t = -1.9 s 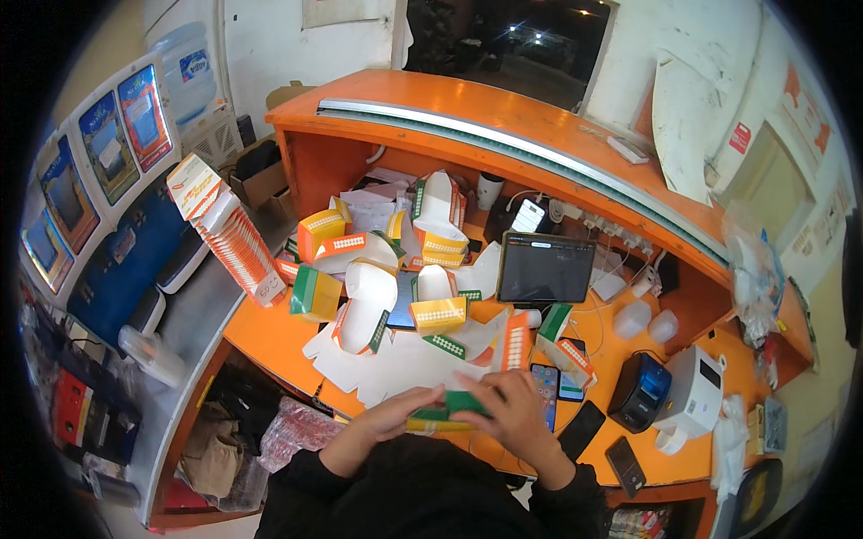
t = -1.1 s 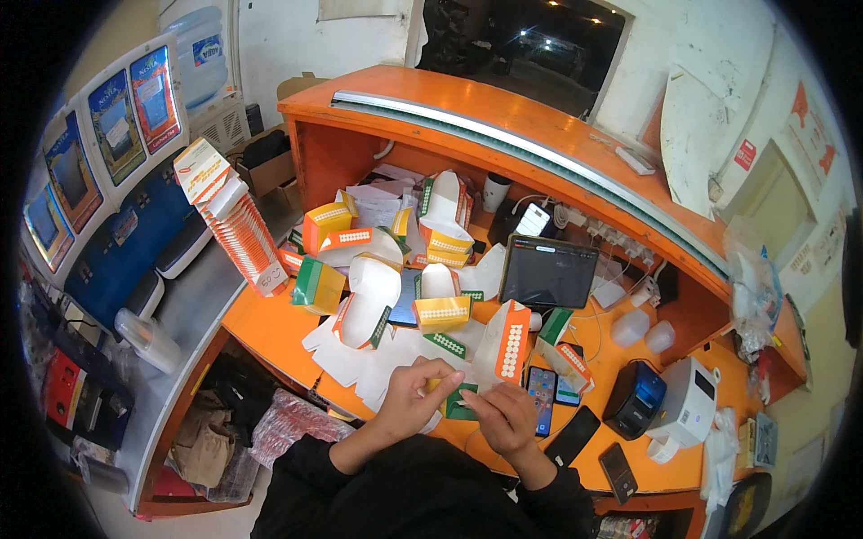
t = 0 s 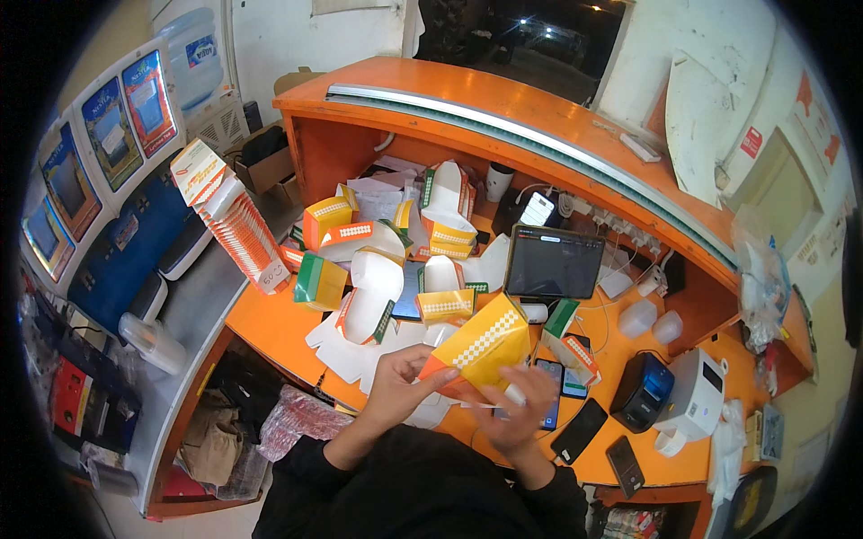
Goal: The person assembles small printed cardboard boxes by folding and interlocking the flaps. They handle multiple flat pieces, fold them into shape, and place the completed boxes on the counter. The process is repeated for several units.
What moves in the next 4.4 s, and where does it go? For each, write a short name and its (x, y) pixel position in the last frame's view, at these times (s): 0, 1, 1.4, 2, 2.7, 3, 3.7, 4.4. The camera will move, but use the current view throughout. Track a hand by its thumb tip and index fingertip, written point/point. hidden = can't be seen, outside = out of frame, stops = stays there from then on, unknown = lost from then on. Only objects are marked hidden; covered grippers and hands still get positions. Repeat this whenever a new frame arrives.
printed cardboard food box: (475, 361) (453, 359) (444, 360) (454, 352) (454, 371) (450, 363) (438, 230) (434, 267)
printed cardboard food box: hidden hidden hidden hidden hidden hidden (436, 376) (412, 375)
left hand: (452, 377)/(454, 363) (463, 384)/(466, 370) (463, 374)/(459, 346) (446, 359)/(443, 346) (470, 379)/(473, 368) (468, 372)/(467, 356) (436, 264)/(430, 241) (354, 370)/(335, 341)
right hand: (478, 389)/(501, 380) (470, 391)/(481, 386) (467, 387)/(479, 385) (476, 384)/(487, 384) (487, 373)/(498, 379) (467, 382)/(477, 363) (411, 402)/(407, 377) (413, 387)/(412, 374)

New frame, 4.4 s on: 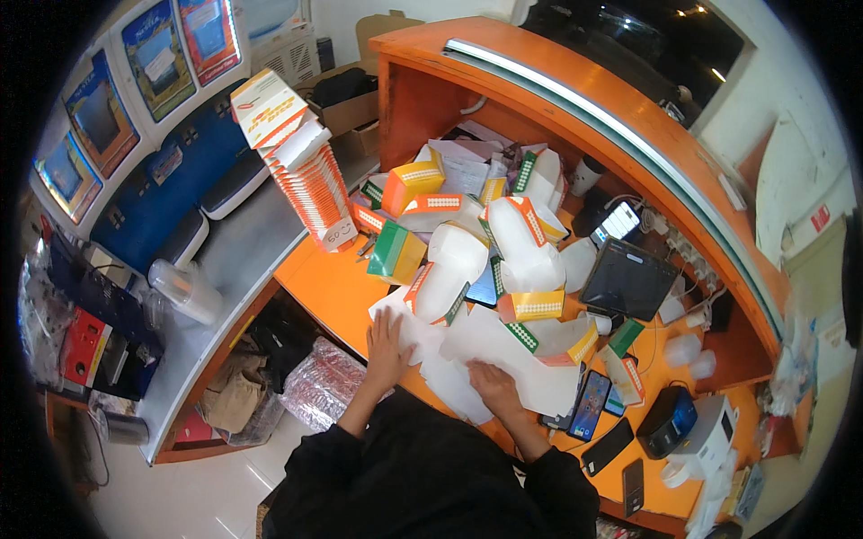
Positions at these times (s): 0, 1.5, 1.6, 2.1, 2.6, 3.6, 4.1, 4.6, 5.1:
printed cardboard food box: (472, 364) (482, 363) (480, 362) (482, 366) (476, 381) (485, 368) (496, 366) (492, 360) (486, 373)
left hand: (410, 346)/(396, 314) (469, 318)/(468, 306) (468, 318)/(467, 306) (469, 329)/(465, 324) (466, 343)/(464, 341) (469, 359)/(465, 343) (469, 340)/(463, 318) (488, 306)/(478, 297) (499, 327)/(489, 334)
right hand: (470, 375)/(472, 362) (513, 330)/(515, 323) (513, 331)/(516, 323) (492, 350)/(492, 344) (457, 383)/(461, 358) (463, 394)/(470, 361) (498, 358)/(498, 346) (523, 334)/(527, 324) (508, 348)/(507, 348)

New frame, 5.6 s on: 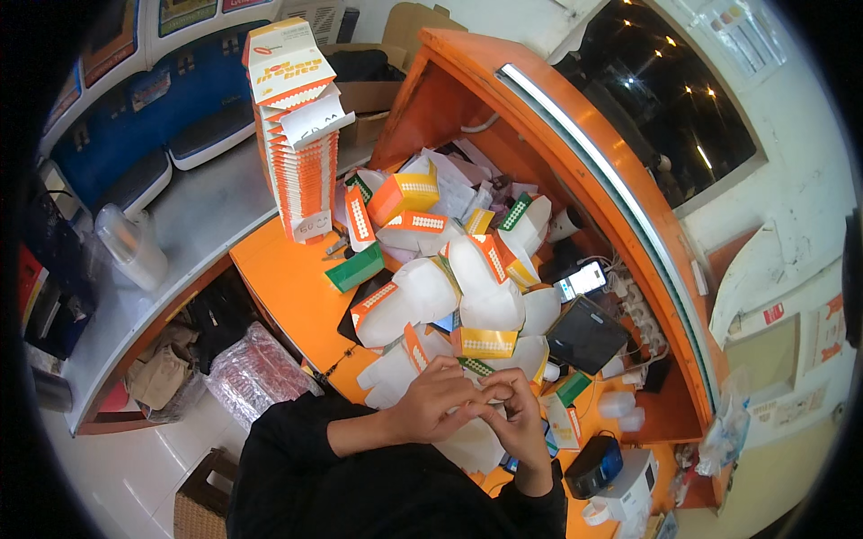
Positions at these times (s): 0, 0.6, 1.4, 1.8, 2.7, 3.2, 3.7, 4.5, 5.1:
printed cardboard food box: (456, 415) (440, 409) (464, 383) (465, 392) (467, 393) (466, 390) (483, 382) (494, 387) (425, 341)
left hand: (484, 409)/(476, 401) (477, 386)/(450, 379) (480, 384)/(484, 363) (469, 378)/(468, 373) (478, 386)/(490, 375) (482, 385)/(488, 372) (487, 389)/(493, 376) (455, 396)/(462, 378) (425, 341)/(390, 287)
right hand: (476, 405)/(484, 392) (459, 401)/(453, 393) (487, 409)/(499, 384) (503, 397)/(502, 386) (508, 385)/(516, 387) (493, 380)/(503, 380) (496, 381)/(509, 341) (555, 381)/(566, 358) (479, 389)/(478, 377)

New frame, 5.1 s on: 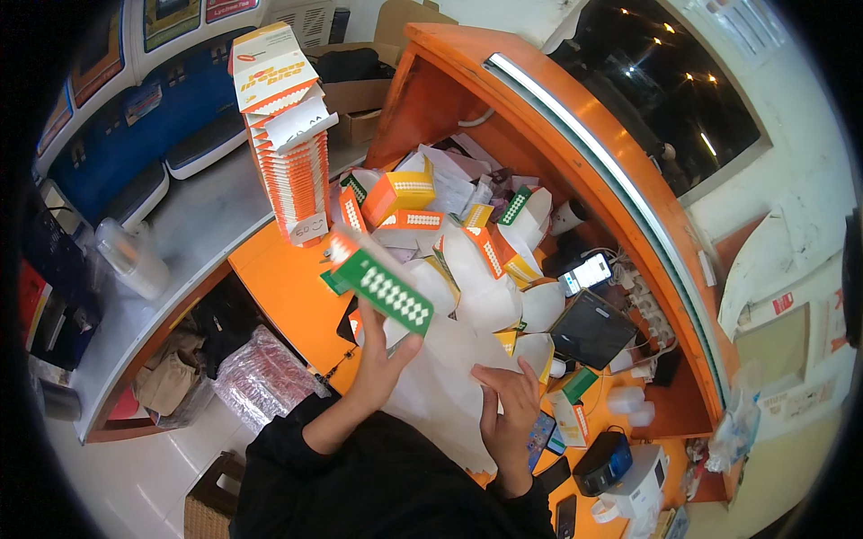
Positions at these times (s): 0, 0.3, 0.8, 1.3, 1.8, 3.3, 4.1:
printed cardboard food box: (421, 337) (429, 332) (435, 340) (426, 331) (430, 334) (432, 307) (397, 347)
left hand: (419, 337)/(384, 283) (413, 335)/(413, 307) (425, 351)/(433, 338) (419, 359)/(421, 336) (420, 362)/(426, 340) (427, 349)/(430, 330) (429, 345)/(433, 321)
right hand: (478, 385)/(476, 373) (496, 392)/(503, 389) (502, 396)/(507, 397) (495, 385)/(504, 382) (496, 389)/(506, 390) (434, 391)/(466, 366) (466, 382)/(477, 378)

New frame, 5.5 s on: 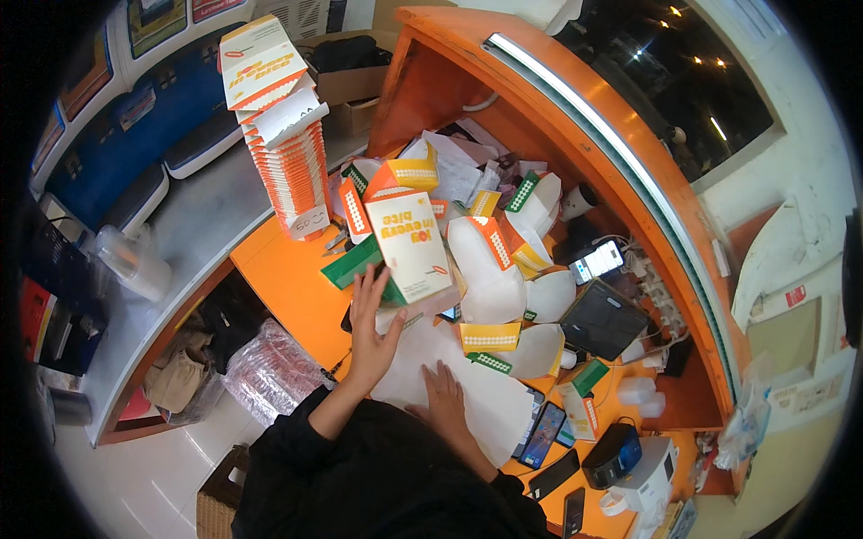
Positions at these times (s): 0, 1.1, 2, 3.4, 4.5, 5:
printed cardboard food box: (409, 256) (386, 262) stops
printed cardboard food box: (452, 388) (449, 394) (408, 442) (393, 453) (378, 460) (425, 452)
left hand: (399, 313)/(388, 275) (429, 346)/(433, 333) (438, 355)/(423, 348) (451, 388)/(438, 393) (414, 396)/(398, 404) (442, 371)/(416, 378)
right hand: (410, 405)/(426, 366) (441, 385)/(440, 370) (462, 376)/(474, 366) (460, 402)/(465, 403) (411, 410)/(407, 396) (492, 394)/(489, 392)

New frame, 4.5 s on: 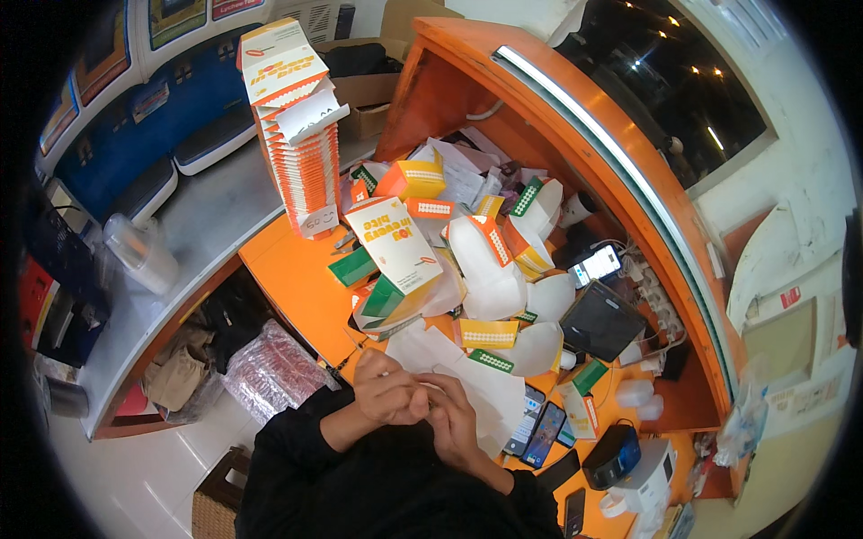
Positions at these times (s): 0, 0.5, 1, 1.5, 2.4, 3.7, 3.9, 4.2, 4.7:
printed cardboard food box: (421, 407) (461, 398) (446, 377) (464, 391) (461, 399) (445, 369) (441, 369) (473, 375) (527, 384)
left hand: (424, 385)/(408, 395) (452, 361)/(426, 369) (442, 351)/(432, 366) (465, 392)/(463, 370) (464, 413)/(480, 399) (470, 394)/(473, 379) (466, 384)/(467, 370) (478, 394)/(480, 384) (488, 412)/(497, 374)
right hand: (419, 402)/(415, 389) (498, 386)/(495, 385) (419, 416)/(445, 371) (485, 411)/(497, 403) (491, 408)/(505, 409) (465, 399)/(482, 379) (453, 402)/(472, 369) (490, 384)/(499, 354) (593, 392)/(579, 378)

